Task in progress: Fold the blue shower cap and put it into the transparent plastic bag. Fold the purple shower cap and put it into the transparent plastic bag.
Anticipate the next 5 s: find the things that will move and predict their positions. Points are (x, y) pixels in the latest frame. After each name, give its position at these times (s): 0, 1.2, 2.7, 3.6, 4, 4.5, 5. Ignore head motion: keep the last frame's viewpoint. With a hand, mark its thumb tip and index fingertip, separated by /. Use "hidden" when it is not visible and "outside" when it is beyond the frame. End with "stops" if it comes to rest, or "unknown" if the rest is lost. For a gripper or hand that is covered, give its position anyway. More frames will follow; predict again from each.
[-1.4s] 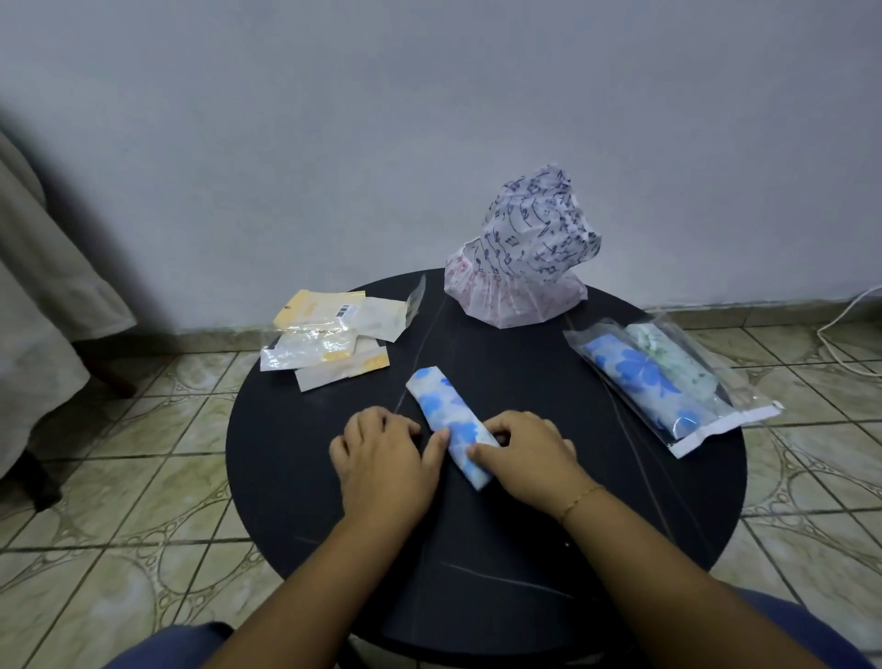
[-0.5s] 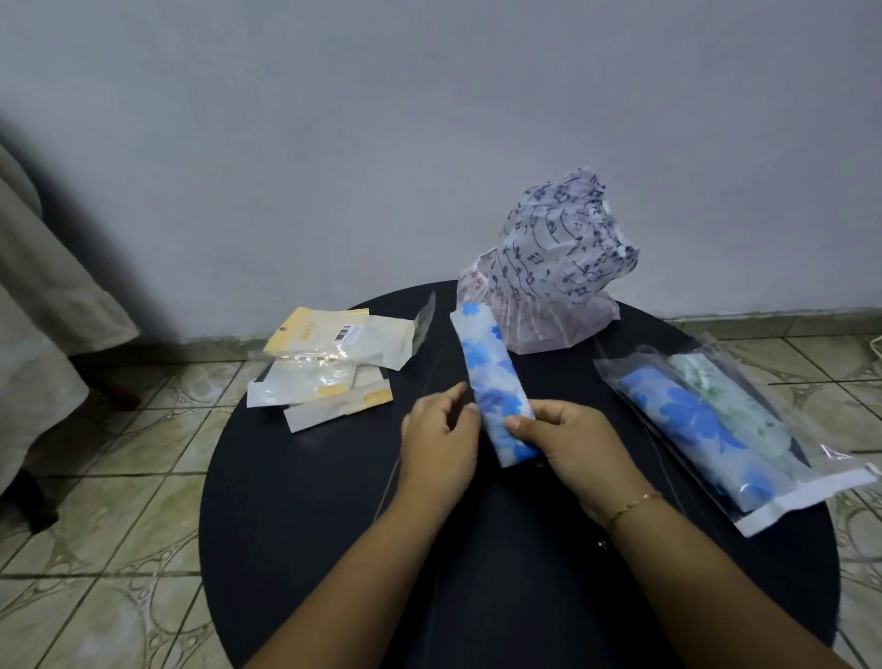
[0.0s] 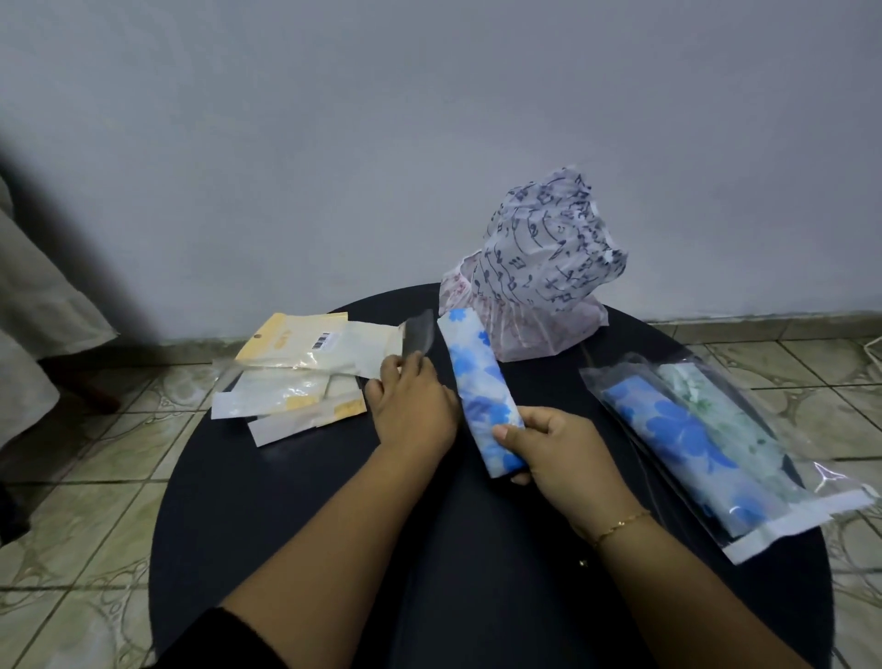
blue floral shower cap: (482, 392) (558, 550) (496, 493) hidden hidden hidden hidden
transparent plastic bag with yellow header: (333, 345) (429, 441) (455, 441) (554, 484) (738, 429) (707, 404) (697, 413)
left hand: (442, 379)/(431, 362) (463, 513)/(451, 434) (480, 554)/(479, 475) (529, 509)/(529, 479) (718, 448)/(667, 393) (654, 379)/(604, 345) (533, 214)/(488, 230)
right hand: (493, 423)/(486, 417) (605, 539)/(568, 538) (489, 494)/(493, 408) (610, 497)/(589, 485) (762, 453)/(763, 409) (710, 372)/(696, 337) (549, 262)/(577, 235)

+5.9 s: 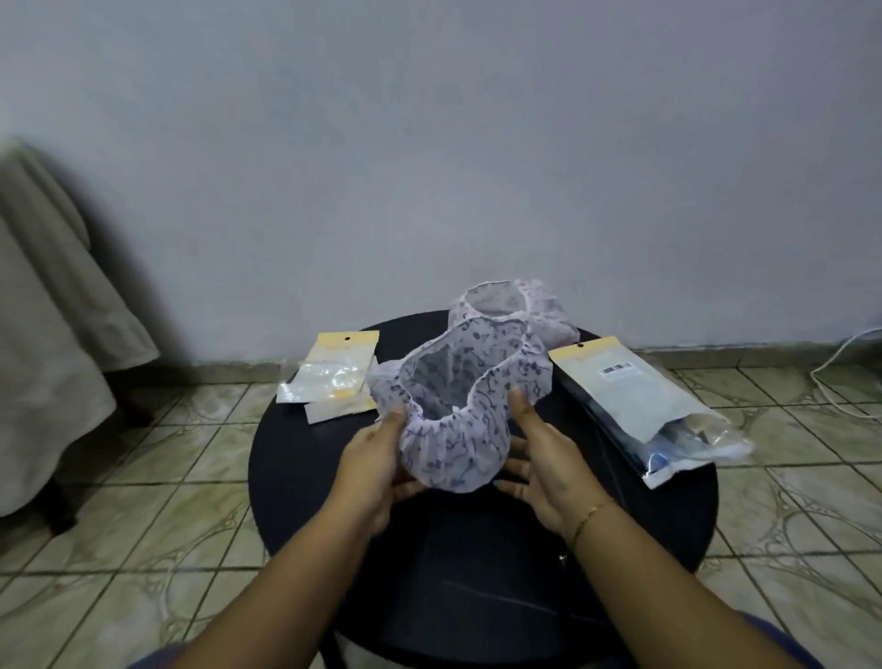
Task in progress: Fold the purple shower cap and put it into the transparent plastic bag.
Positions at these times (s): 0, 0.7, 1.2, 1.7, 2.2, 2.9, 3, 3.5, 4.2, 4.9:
purple music-note shower cap: (459, 403) (450, 444) (452, 462) (458, 457) (484, 461) (470, 461) (469, 473) (479, 466) (473, 482) (475, 483)
left hand: (406, 399)/(424, 420) (389, 448)/(391, 426) (401, 442)/(405, 457) (348, 444)/(336, 460) (412, 467)/(411, 459) (336, 480)/(373, 463) (342, 486)/(373, 458) (442, 518)/(380, 501) (398, 500)/(415, 455) (399, 494)/(378, 439)
right hand: (509, 389)/(483, 409) (475, 458)/(471, 451) (482, 449)/(478, 445) (554, 438)/(538, 443) (553, 444)/(592, 430) (581, 463)/(585, 455) (581, 465)/(579, 460) (569, 434)/(593, 451) (551, 480)/(548, 454) (570, 483)/(566, 442)

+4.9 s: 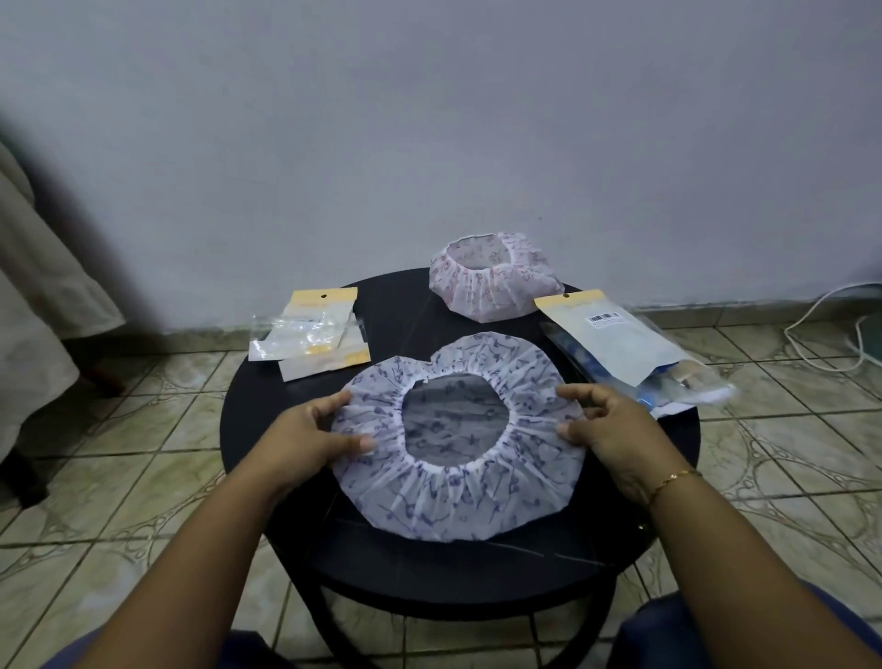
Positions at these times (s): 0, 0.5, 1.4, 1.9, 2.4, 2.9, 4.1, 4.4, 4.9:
purple music-note shower cap: (458, 436) (455, 415) (453, 420) (464, 402) (478, 392) (472, 398) (457, 418) (460, 425) (461, 442)
left hand: (379, 447)/(356, 395) (416, 434)/(362, 448) (438, 459)/(414, 426) (412, 436)/(400, 434) (465, 441)/(472, 416) (424, 441)/(405, 390) (422, 477)/(389, 388) (349, 388)/(329, 407) (344, 387)/(317, 390)
right hand: (554, 431)/(550, 391) (502, 423)/(506, 420) (482, 436)/(496, 414) (488, 427)/(515, 393) (479, 430)/(494, 407) (466, 469)/(496, 404) (487, 477)/(509, 400) (567, 398)/(573, 397) (573, 424)/(568, 402)

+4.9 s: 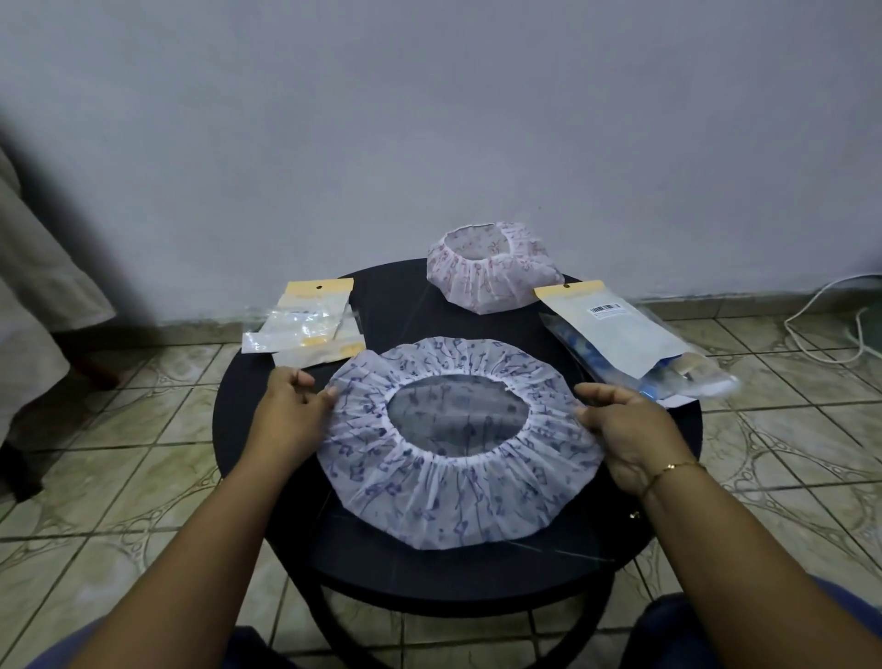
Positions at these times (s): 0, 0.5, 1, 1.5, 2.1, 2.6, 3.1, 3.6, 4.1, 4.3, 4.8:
purple music-note shower cap: (459, 436) (455, 454) (443, 412) (430, 435) (433, 433) (446, 436) (446, 392) (449, 393) stops
left hand: (339, 380)/(312, 382) (347, 440)/(365, 400) (350, 392)/(326, 433) (347, 400)/(338, 413) (285, 429)/(301, 402) (329, 479)/(349, 440) (340, 405)/(332, 437) (353, 383)/(330, 395) (454, 394)/(461, 347) (452, 396)/(461, 346) (442, 386)/(433, 346)
right hand: (573, 417)/(569, 394) (569, 394)/(588, 418) (554, 407)/(579, 443) (535, 373)/(548, 409) (573, 407)/(564, 392) (569, 463)/(533, 432) (554, 380)/(553, 398) (547, 372)/(553, 378) (543, 371)/(546, 357) (464, 365)/(457, 337) (470, 375)/(472, 343)

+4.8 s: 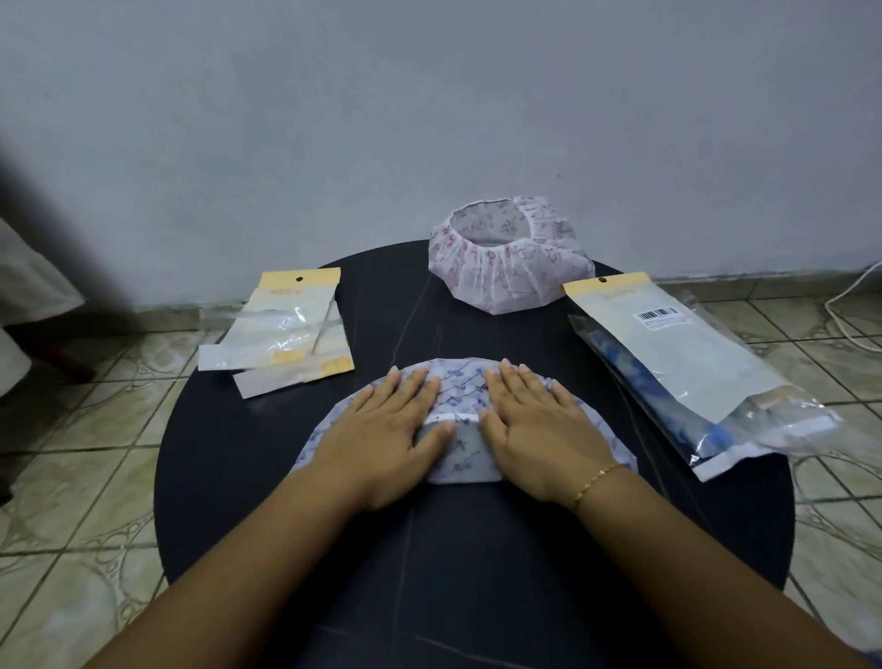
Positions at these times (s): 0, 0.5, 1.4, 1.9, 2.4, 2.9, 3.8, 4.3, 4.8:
purple music-note shower cap: (463, 419) (457, 432) (477, 432) (454, 450) (458, 437) (458, 441) (456, 421) stops
left hand: (449, 418)/(438, 362) (389, 431)/(388, 382) (470, 441)/(472, 382) (431, 439)/(437, 398) (439, 518)/(460, 512) (483, 562)/(475, 540) (495, 482)/(464, 505) (519, 537)/(496, 511) (522, 556)/(491, 518)
right hand: (485, 403)/(487, 357) (515, 422)/(518, 373) (511, 422)/(507, 373) (484, 421)/(483, 389) (462, 410)/(457, 381) (524, 617)/(513, 556) (515, 477)/(521, 473) (533, 501)/(517, 490) (531, 530)/(520, 507)

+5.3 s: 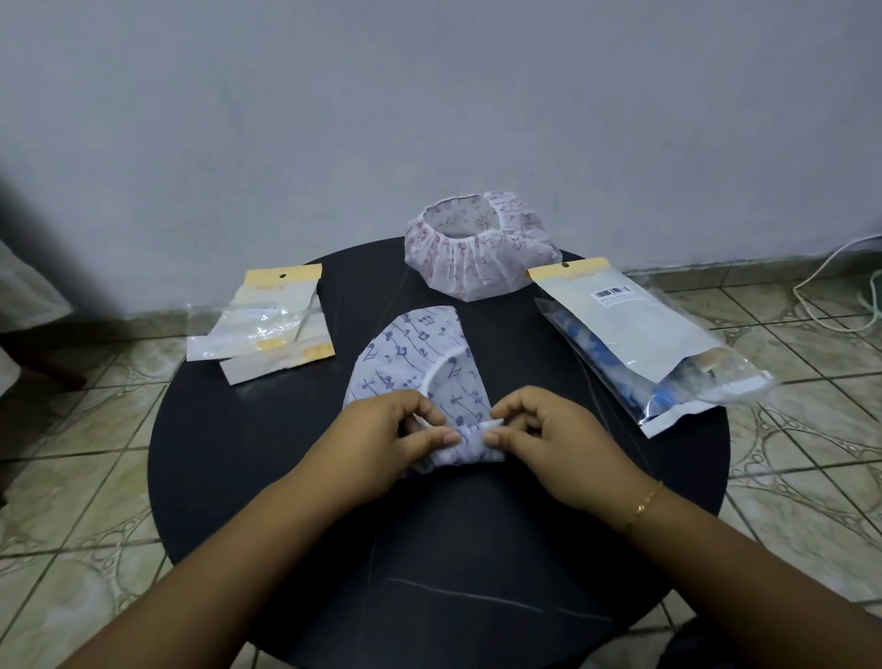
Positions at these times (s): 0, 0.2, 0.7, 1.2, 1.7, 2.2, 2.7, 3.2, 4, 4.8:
left hand: (459, 433)/(445, 435) (458, 431)/(436, 433) (452, 431)/(426, 426) (461, 474)/(457, 440) (449, 447)/(441, 421) (443, 428)/(416, 421) (435, 455)/(424, 413) (419, 417)/(411, 424) (439, 442)/(426, 394) (414, 406)/(423, 401)
right hand: (480, 432)/(486, 420) (475, 427)/(487, 427) (479, 427)/(479, 406) (493, 457)/(482, 455) (481, 425)/(484, 419) (476, 412)/(479, 404) (477, 449)/(460, 396) (462, 405)/(496, 438) (451, 429)/(449, 390) (450, 396)/(464, 385)

